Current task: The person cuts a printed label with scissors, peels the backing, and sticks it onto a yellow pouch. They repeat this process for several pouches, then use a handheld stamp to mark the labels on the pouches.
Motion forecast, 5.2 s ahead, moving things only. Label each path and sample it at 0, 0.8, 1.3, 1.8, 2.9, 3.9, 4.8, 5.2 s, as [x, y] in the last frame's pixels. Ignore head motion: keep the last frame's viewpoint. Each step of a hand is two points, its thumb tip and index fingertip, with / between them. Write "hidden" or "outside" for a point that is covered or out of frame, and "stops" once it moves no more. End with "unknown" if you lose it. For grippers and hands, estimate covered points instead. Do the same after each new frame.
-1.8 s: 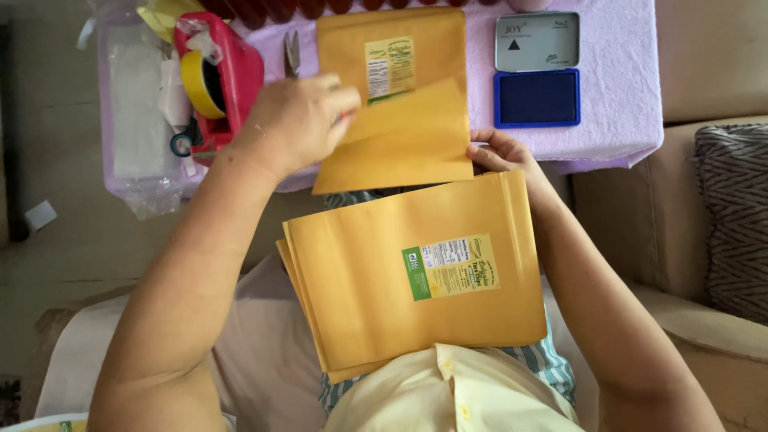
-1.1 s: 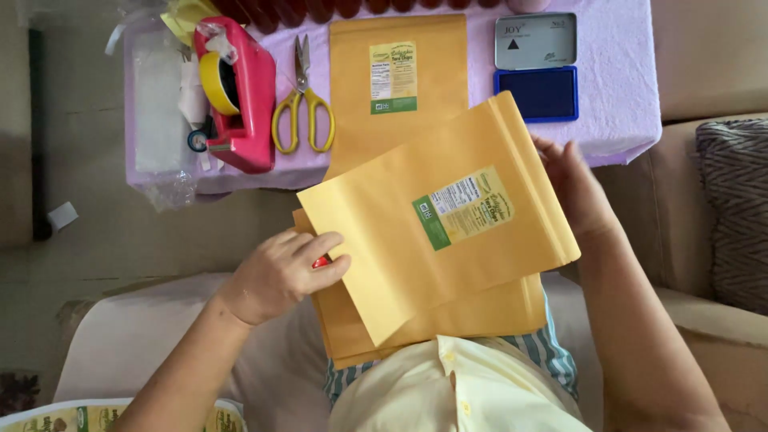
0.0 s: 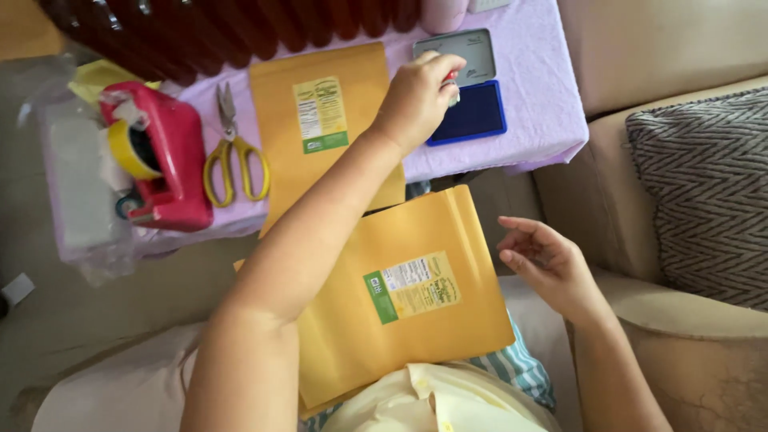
yellow labeled pouch: [324, 130] [324, 130] [324, 130] [324, 130] [324, 130] [324, 130] [327, 134] [257, 117]
handheld date stamp: [451, 86] [455, 95] [458, 99] [351, 63] [302, 109] [226, 89] [173, 286] [133, 315]
left hand: [449, 89]/[462, 73] [435, 104]/[469, 81] [443, 96]/[459, 80] [358, 60]/[345, 41] [302, 123]/[310, 92] [226, 91]/[205, 67] [173, 285]/[133, 269] [128, 320]/[77, 306]
right hand: [505, 257]/[501, 224] [522, 228]/[519, 204] [514, 229]/[511, 206] [496, 238]/[491, 216] [476, 246]/[472, 227] [473, 242]/[467, 230] [389, 137]/[375, 125] [366, 145]/[352, 97]

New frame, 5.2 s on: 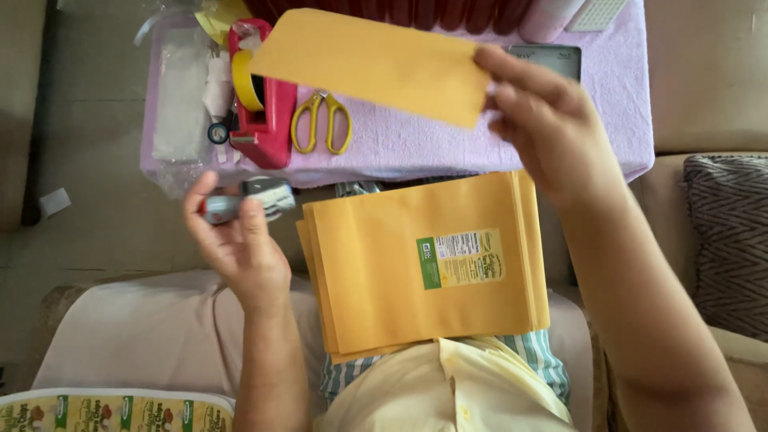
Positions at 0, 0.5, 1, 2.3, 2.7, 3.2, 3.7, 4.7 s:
yellow labeled pouch: [378, 66] [440, 244] [424, 268] stops
handheld date stamp: [250, 203] [195, 204] [326, 177] [394, 145] [430, 139] [449, 149] [392, 156] [171, 71]
blue ink pad with metal lid: [546, 62] [546, 62] [546, 62] [541, 117] [528, 129] [516, 124] [433, 161] [170, 62]
left hand: [248, 204]/[207, 182] [181, 211]/[132, 194] [322, 164]/[296, 144] [384, 139]/[380, 131] [427, 153]/[423, 129] [446, 154]/[442, 141] [390, 165]/[384, 147] [173, 76]/[169, 83]
right hand: [498, 95]/[486, 57] [425, 423]/[403, 345] [470, 197]/[474, 157] [615, 92]/[602, 80] [538, 173]/[548, 103] [524, 167]/[537, 95] [445, 194]/[440, 109] [484, 196]/[497, 147]

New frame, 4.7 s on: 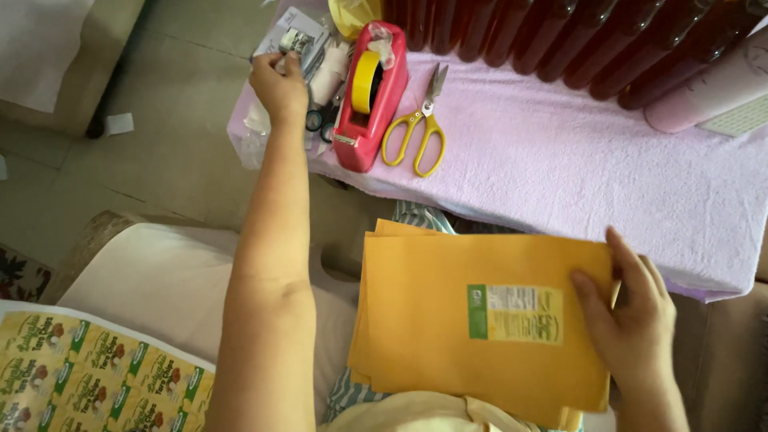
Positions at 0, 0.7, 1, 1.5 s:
handheld date stamp: [292, 48] [305, 60] [311, 65] [311, 65]
small crumpled clear plastic wrapper: [382, 48] [383, 47] [383, 35] [609, 236]
left hand: [289, 52]/[282, 57] [382, 33]/[373, 37] [369, 21]/[370, 38] [572, 229]/[572, 221]
right hand: [582, 277]/[612, 232] [573, 303]/[615, 263] [572, 311]/[607, 272] [623, 252]/[646, 214]

